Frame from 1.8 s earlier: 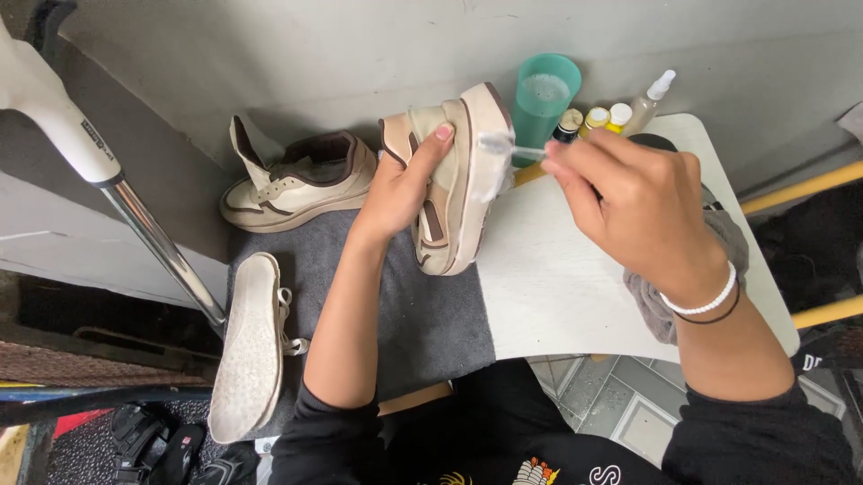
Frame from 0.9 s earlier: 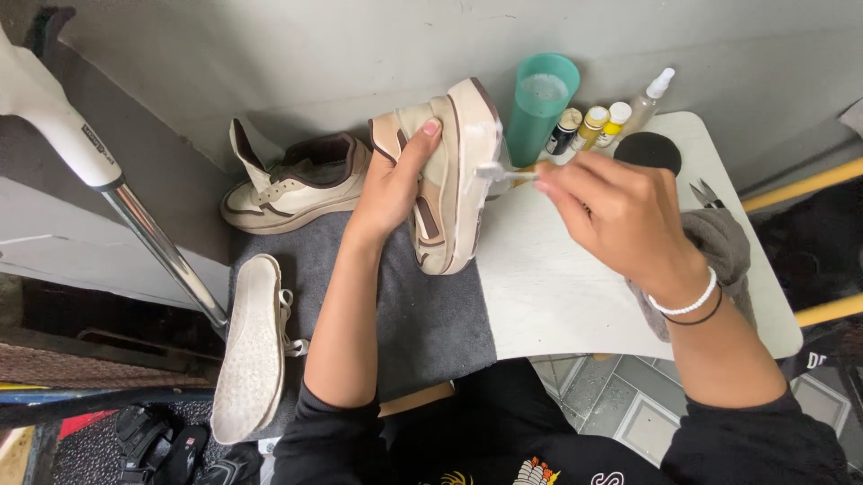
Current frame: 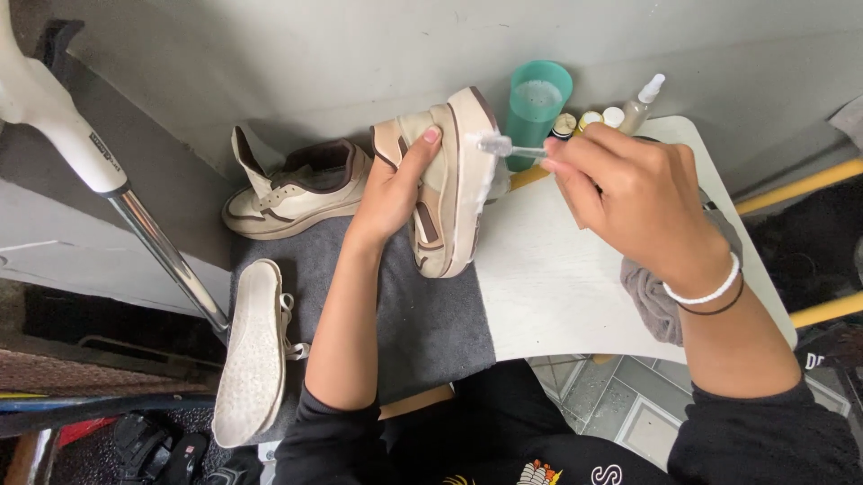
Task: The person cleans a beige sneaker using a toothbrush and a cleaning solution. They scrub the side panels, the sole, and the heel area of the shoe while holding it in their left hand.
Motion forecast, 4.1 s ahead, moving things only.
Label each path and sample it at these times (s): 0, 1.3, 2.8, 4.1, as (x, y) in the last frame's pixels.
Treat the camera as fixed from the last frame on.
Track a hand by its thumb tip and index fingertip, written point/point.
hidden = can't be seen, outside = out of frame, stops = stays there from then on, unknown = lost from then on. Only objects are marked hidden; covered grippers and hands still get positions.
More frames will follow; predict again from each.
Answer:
clear toothbrush: (534, 152) (528, 152) (531, 160) (518, 162)
left hand: (444, 128)/(444, 119) (446, 134)/(466, 130) (442, 128)/(445, 116) (440, 132)/(458, 127)
right hand: (553, 153)/(569, 179) (552, 144)/(566, 167) (547, 161)/(562, 178) (540, 162)/(552, 173)

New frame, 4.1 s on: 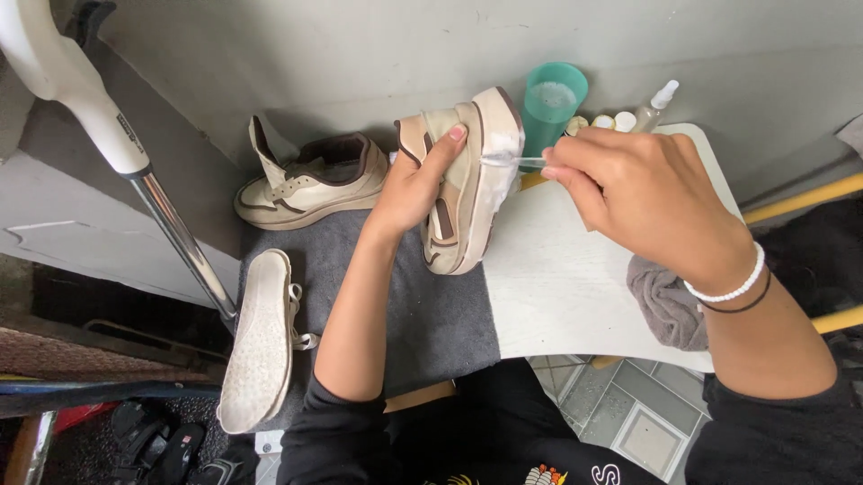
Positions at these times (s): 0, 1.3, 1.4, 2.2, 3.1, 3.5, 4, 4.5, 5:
beige sneaker with brown trim: (465, 179) (453, 177) stops
clear toothbrush: (534, 162) (538, 158) (542, 142) (520, 203) (512, 201) (514, 215) (510, 205) (510, 216) (509, 222)
left hand: (458, 129)/(474, 126) (442, 124)/(462, 118) (439, 122)/(457, 113) (430, 119)/(451, 120) (441, 116)/(442, 106) stops
right hand: (556, 162)/(567, 174) (558, 160)/(560, 166) (556, 154)/(557, 159) (536, 204)/(540, 204) (523, 203)/(528, 211) (524, 219)/(529, 229) (522, 211)/(527, 222) (522, 218)/(527, 234) (520, 225)/(528, 238)

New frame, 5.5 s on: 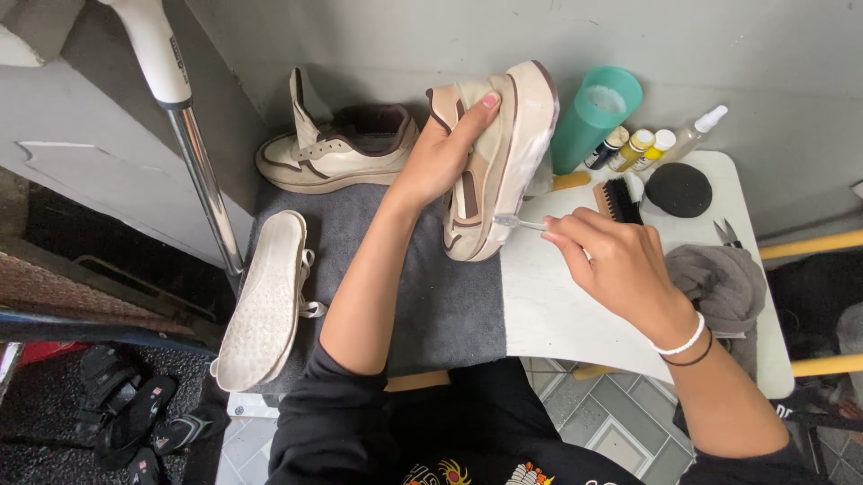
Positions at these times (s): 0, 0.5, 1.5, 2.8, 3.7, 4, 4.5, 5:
clear toothbrush: (542, 226) (542, 230) (539, 234) (559, 192) (586, 153) (590, 144) (605, 131) (607, 150)
left hand: (491, 97)/(510, 113) (489, 96)/(502, 118) (500, 100)/(516, 111) (515, 98)/(511, 96) (507, 107)/(524, 109) (507, 108)/(526, 108) (507, 107)/(522, 100) (499, 105)/(516, 111)
right hand: (553, 230)/(556, 235) (550, 234)/(554, 236) (546, 241)/(557, 245) (569, 195)/(571, 207) (611, 151)/(638, 198) (612, 149)/(621, 162) (625, 135)/(640, 158) (626, 156)/(626, 159)

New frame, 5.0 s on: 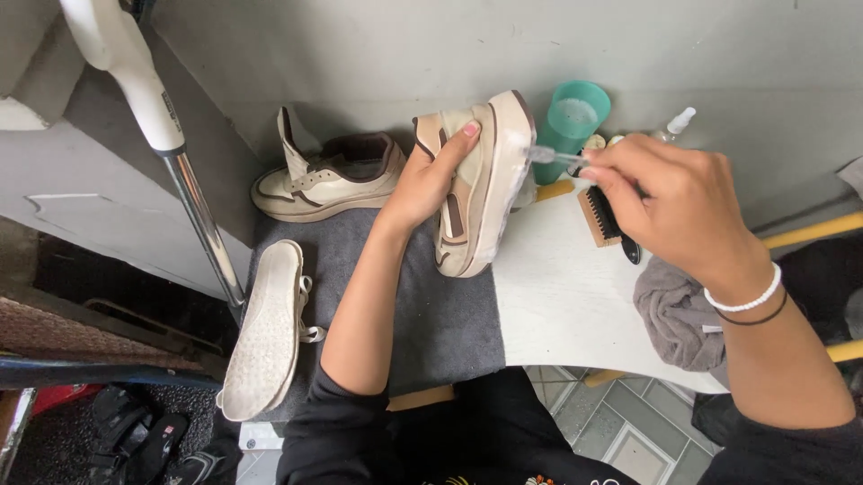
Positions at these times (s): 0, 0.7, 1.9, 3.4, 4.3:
clear toothbrush: (577, 160) (541, 186) (545, 185) (560, 156) (530, 247)
left hand: (471, 127)/(489, 130) (479, 118)/(473, 113) (469, 123)/(485, 121) (475, 129)/(488, 122) (489, 122)/(475, 116)
right hand: (595, 165)/(596, 168) (552, 188)/(571, 205) (560, 186)/(582, 197) (579, 154)/(593, 176) (539, 245)/(549, 256)

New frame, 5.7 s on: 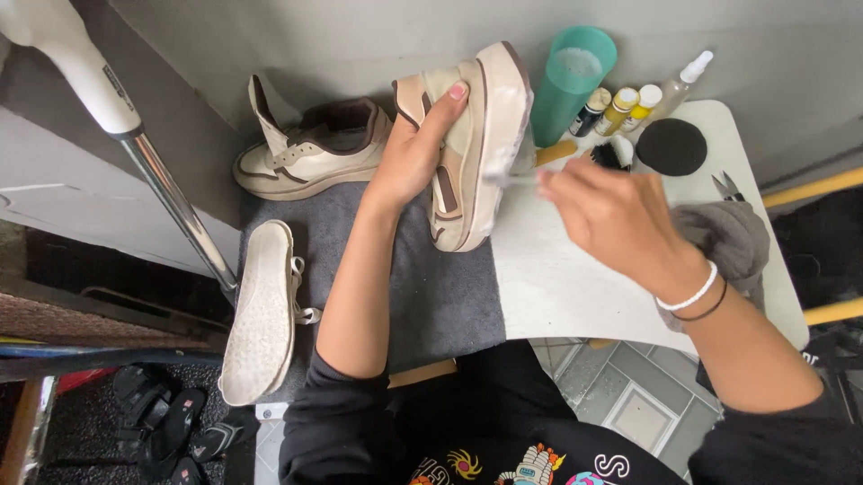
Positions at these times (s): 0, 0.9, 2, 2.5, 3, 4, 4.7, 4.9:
beige sneaker with brown trim: (469, 145) (465, 147) (468, 149) (477, 154) (472, 149) (458, 144) (450, 143) (445, 138)
clear toothbrush: (533, 179) (529, 199) (539, 149) (565, 108) (566, 111) (557, 111) (537, 122) (523, 147)
left hand: (458, 89)/(477, 93) (469, 83)/(462, 73) (477, 82)/(466, 75) (474, 95)/(495, 95) (463, 89)/(481, 77) (446, 83)/(464, 71) (448, 76)/(448, 65) (442, 72)/(443, 65)
right hand: (545, 185)/(557, 193) (538, 197)/(553, 214) (557, 153)/(571, 166) (594, 107)/(609, 126) (589, 112)/(608, 131) (574, 105)/(604, 147) (547, 123)/(552, 138) (529, 151)/(538, 167)

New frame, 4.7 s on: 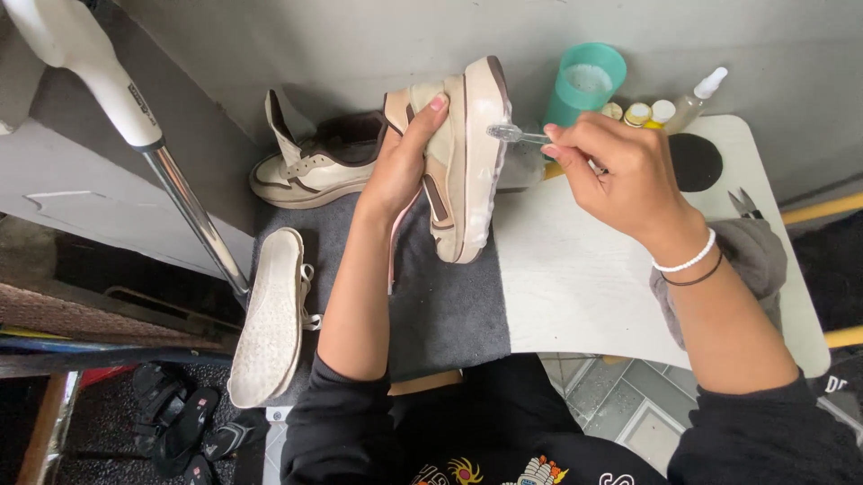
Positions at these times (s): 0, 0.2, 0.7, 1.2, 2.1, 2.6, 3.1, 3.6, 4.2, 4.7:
beige sneaker with brown trim: (454, 159) (450, 153) (450, 154) (451, 151) (451, 153) (443, 148) (439, 147) (442, 148) stops
clear toothbrush: (542, 139) (528, 163) (517, 217) (519, 184) (540, 144) (517, 190) (552, 187) (549, 213) (513, 206) (535, 223)
left hand: (452, 95)/(455, 82) (446, 91)/(450, 82) (435, 95)/(455, 83) (438, 93)/(458, 83) (438, 94)/(454, 85) (429, 89)/(440, 78) (421, 89)/(434, 83) (426, 90)/(437, 77) stops
right hand: (552, 140)/(557, 155) (534, 167)/(543, 183) (527, 219)/(534, 223) (535, 184)/(552, 202) (557, 156)/(561, 161) (527, 201)/(543, 212) (561, 201)/(556, 193) (556, 237)/(553, 216) (516, 223)/(514, 220) (543, 243)/(542, 229)

